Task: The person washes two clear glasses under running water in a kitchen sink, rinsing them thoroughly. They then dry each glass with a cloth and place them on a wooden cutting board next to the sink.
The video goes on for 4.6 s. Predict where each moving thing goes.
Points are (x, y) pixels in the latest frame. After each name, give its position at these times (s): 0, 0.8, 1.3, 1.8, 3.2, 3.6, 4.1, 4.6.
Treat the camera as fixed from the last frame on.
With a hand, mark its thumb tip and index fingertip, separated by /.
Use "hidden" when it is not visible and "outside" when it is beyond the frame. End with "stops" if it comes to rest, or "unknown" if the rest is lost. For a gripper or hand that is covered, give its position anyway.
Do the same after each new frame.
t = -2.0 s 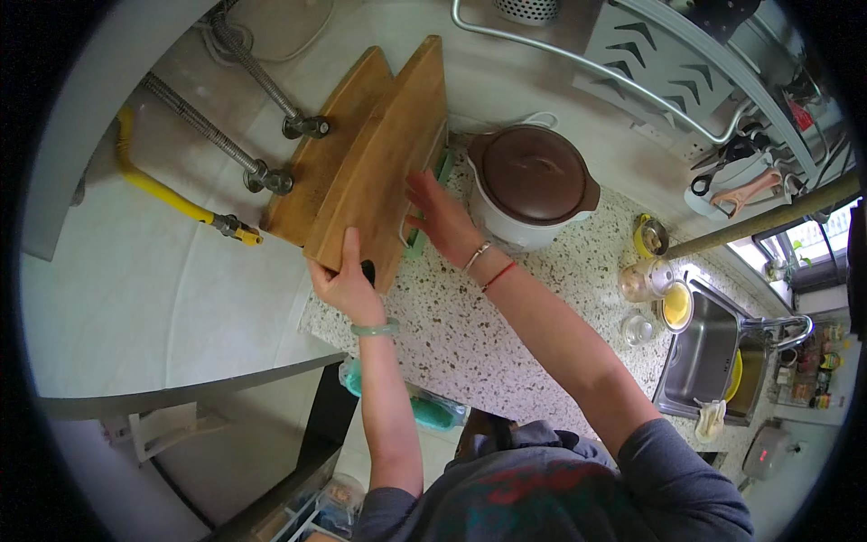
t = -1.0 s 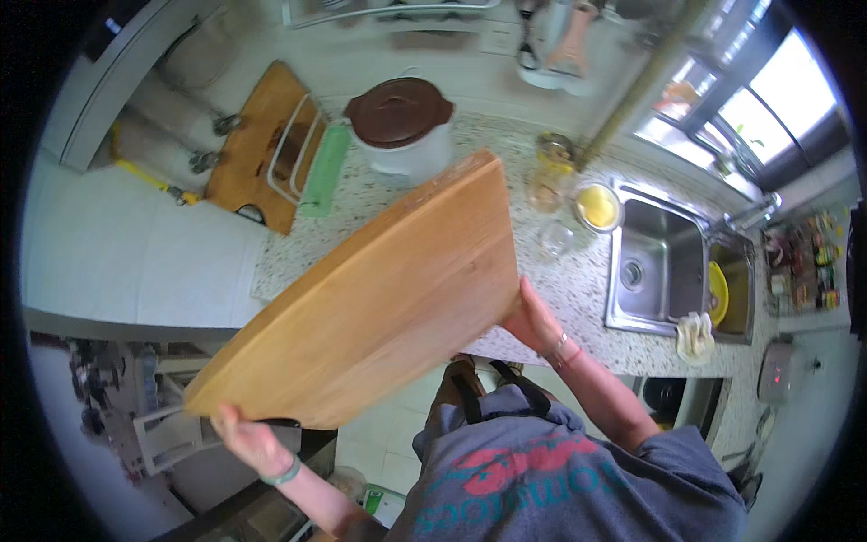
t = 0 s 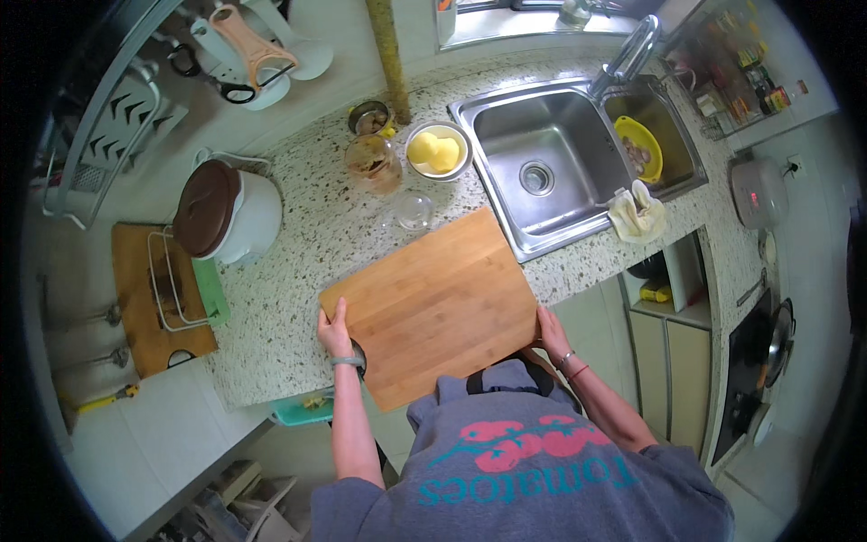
large light wooden cutting board: (431, 309) (427, 288) stops
white dishcloth: (637, 214) (637, 214) (640, 210) (621, 194) (598, 167) (592, 213) (583, 225) (572, 229)
left hand: (339, 300)/(335, 297) (329, 285)/(314, 277) (530, 230)/(530, 219) (609, 222)/(605, 214) (600, 202)/(595, 198) (586, 220)/(576, 213) (579, 235)/(570, 227) (560, 242)/(550, 234)
right hand: (539, 307)/(529, 314) (547, 299)/(544, 320) (607, 233)/(613, 221) (640, 204)/(636, 183) (616, 166)/(608, 154) (616, 217)/(607, 203) (606, 231)/(598, 216) (597, 235)/(587, 217)

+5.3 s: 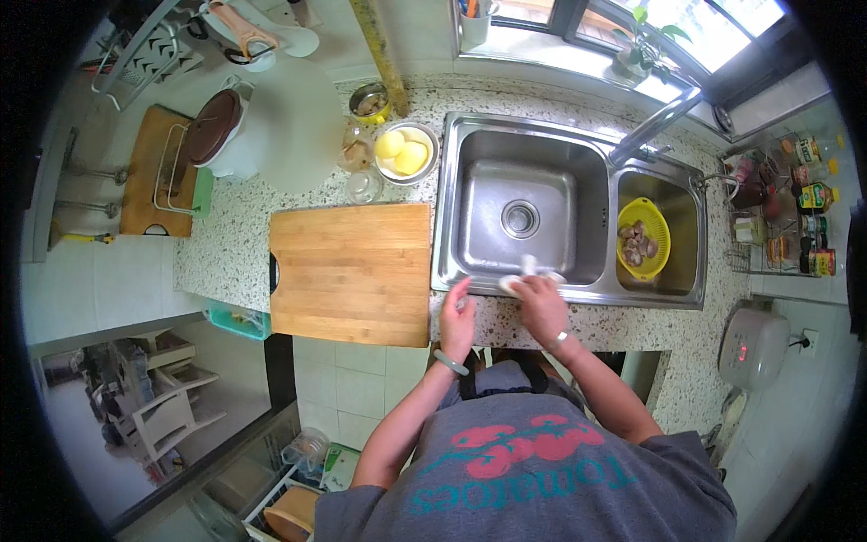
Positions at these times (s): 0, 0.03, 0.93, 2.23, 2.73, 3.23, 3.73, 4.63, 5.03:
white dishcloth: (530, 278) (543, 279) (578, 296) (578, 296) (578, 296) (578, 296) (581, 288) (633, 297) (633, 297)
tall clear glass jar: (355, 146) (355, 146) (355, 146) (348, 137) (333, 139) (347, 206) (463, 248) (543, 221) (552, 209)
left hand: (472, 300)/(467, 279) (476, 300)/(475, 281) (400, 287)/(407, 277) (349, 213)/(341, 200) (337, 215)/(336, 205) (305, 206)/(348, 188) (432, 235)/(470, 226) (510, 209)/(534, 210) (520, 197)/(545, 200)
right hand: (527, 301)/(516, 286) (534, 305)/(525, 291) (403, 284)/(403, 285) (348, 164)/(351, 151) (335, 162)/(338, 157) (349, 245)/(351, 235) (543, 317)/(547, 307) (652, 161)/(643, 164) (655, 150)/(659, 165)

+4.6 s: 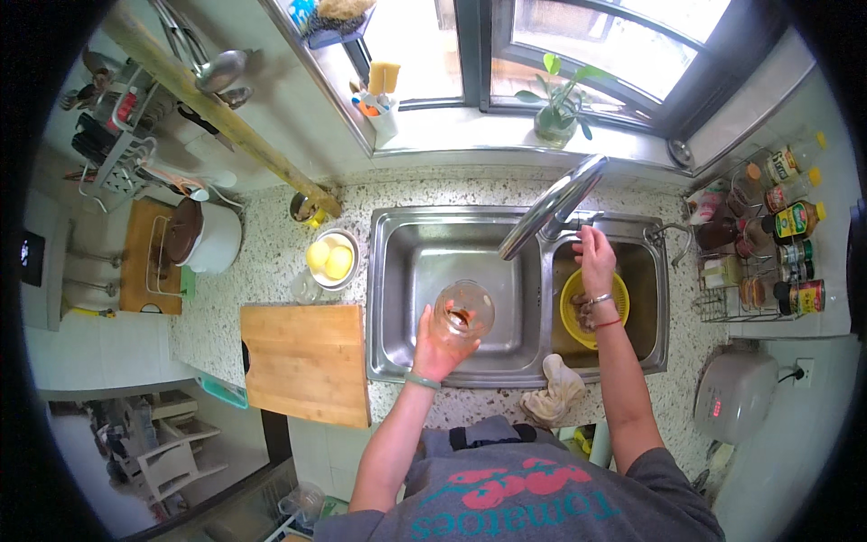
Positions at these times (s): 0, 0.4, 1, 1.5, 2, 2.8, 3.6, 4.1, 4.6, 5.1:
tall clear glass jar: (462, 313) (473, 299) (488, 288) (479, 302) (476, 308) (456, 308) (468, 303) (444, 308) (469, 304) (465, 316)
left hand: (427, 306)/(452, 304) (439, 292)/(465, 290) (456, 275)/(485, 276) (446, 290)/(476, 294) (445, 299)/(455, 297) (428, 304)/(430, 299) (445, 310)/(449, 305) (410, 304)/(416, 303) (447, 321)/(449, 318) (441, 324)/(448, 318)
right hand: (585, 228)/(579, 230) (592, 212)/(599, 226) (593, 221)/(592, 234) (490, 314)/(498, 306) (482, 321)/(491, 318) (466, 290)/(473, 305) (470, 318)/(483, 312) (455, 282)/(458, 294) (471, 319)/(484, 314) (467, 315)/(480, 314)

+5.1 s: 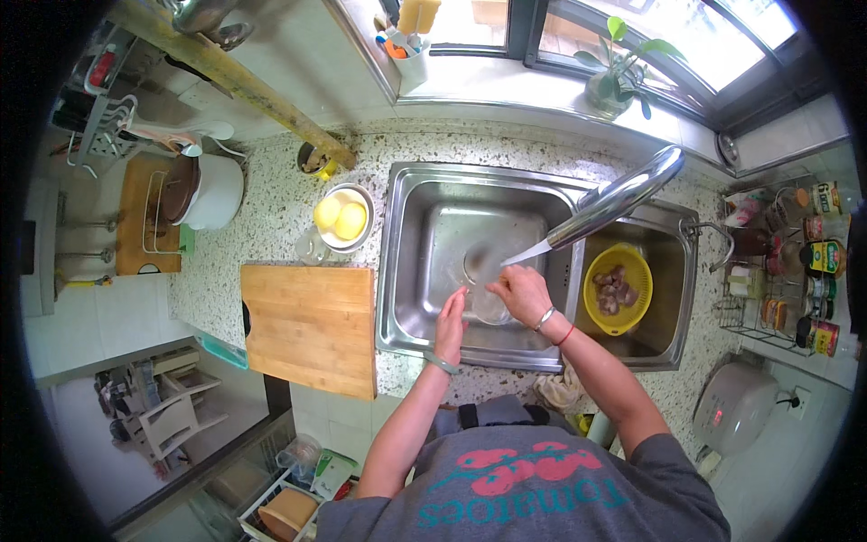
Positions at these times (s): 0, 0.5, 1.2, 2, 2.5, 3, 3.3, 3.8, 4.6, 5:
tall clear glass jar: (485, 290) (454, 278) (488, 277) (488, 270) (477, 294) (469, 311) (473, 280) (495, 270) (491, 280) (484, 279)
left hand: (458, 296)/(465, 288) (417, 279)/(415, 264) (459, 291)/(466, 284) (452, 285)/(458, 277) (448, 287)/(454, 277) (462, 280)/(452, 269) (447, 279)/(450, 269) (475, 281)/(476, 270) (457, 289)/(462, 281) (467, 282)/(464, 268)
right hand: (488, 289)/(502, 290) (479, 253)/(482, 269) (496, 305)/(506, 300) (492, 284)/(505, 284) (489, 277)/(497, 286) (497, 294)/(494, 308) (492, 278)/(501, 288) (502, 295)/(513, 292) (493, 305)/(505, 303) (488, 285)/(503, 288)

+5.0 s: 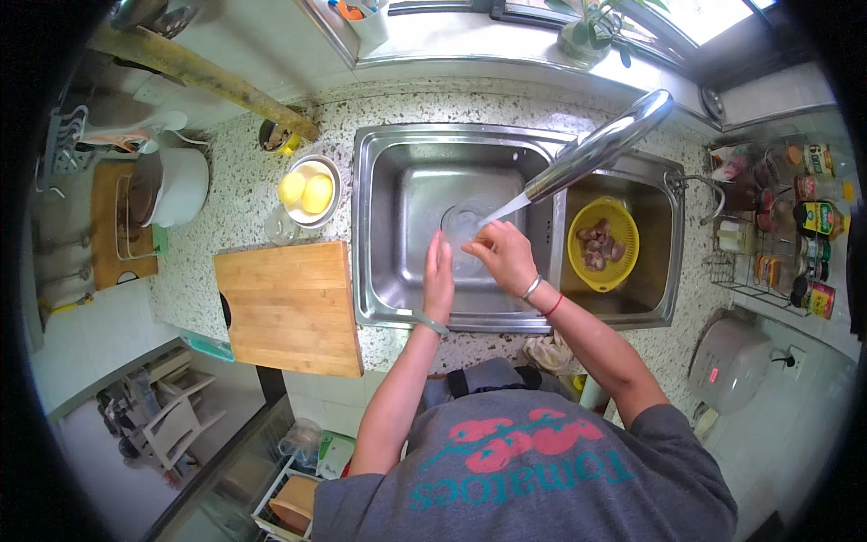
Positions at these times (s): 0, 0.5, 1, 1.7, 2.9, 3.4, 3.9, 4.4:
tall clear glass jar: (463, 240) (457, 276) (463, 239) (491, 227) (490, 234) (483, 233) (487, 233) (503, 248)
left hand: (445, 244)/(442, 230) (430, 238)/(439, 237) (432, 248)/(437, 238) (460, 244)/(458, 232) (452, 231)/(468, 225) (449, 217)/(485, 213) (456, 206)/(486, 204) (465, 220)/(488, 217)
right hand: (468, 246)/(484, 248) (487, 247)/(487, 261) (467, 255)/(482, 252) (491, 256)/(503, 254) (503, 260)/(506, 253) (495, 258)/(495, 250) (643, 155)/(642, 147) (529, 259)/(535, 227)

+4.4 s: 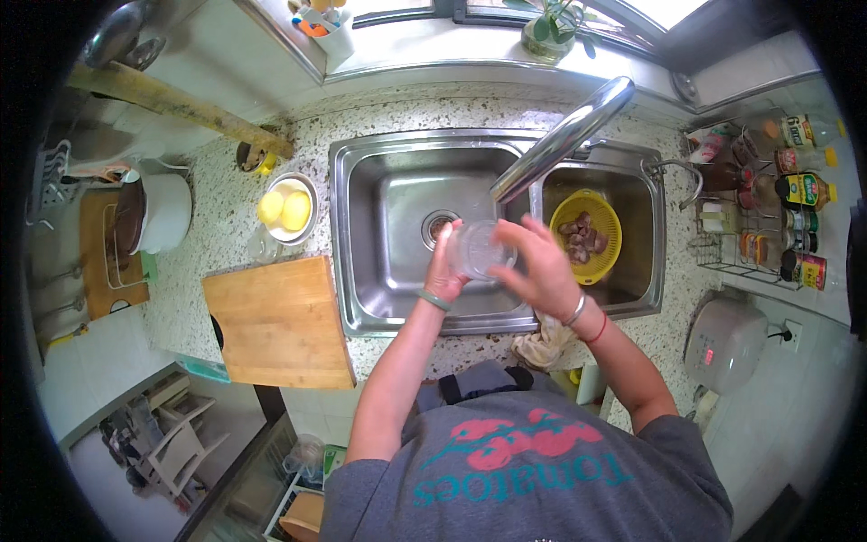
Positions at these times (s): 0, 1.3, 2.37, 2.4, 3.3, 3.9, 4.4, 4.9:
white dishcloth: (550, 344) (550, 344) (550, 344) (550, 344) (550, 344) (550, 344) (550, 344) (551, 316)
tall clear glass jar: (481, 251) (437, 267) (429, 274) (432, 281) (417, 294) (303, 300) (274, 303) (275, 303)
left hand: (443, 226)/(466, 221) (405, 276)/(412, 259) (388, 250)/(405, 242) (389, 252)/(407, 246) (377, 266)/(404, 252) (280, 294)/(286, 284) (278, 238)/(265, 222) (258, 245)/(246, 231)
right hand: (506, 260)/(509, 228) (451, 299)/(449, 292) (468, 260)/(460, 269) (466, 263)/(459, 271) (428, 335)/(430, 326) (315, 337)/(312, 330) (296, 331)/(279, 317) (545, 322)/(557, 309)

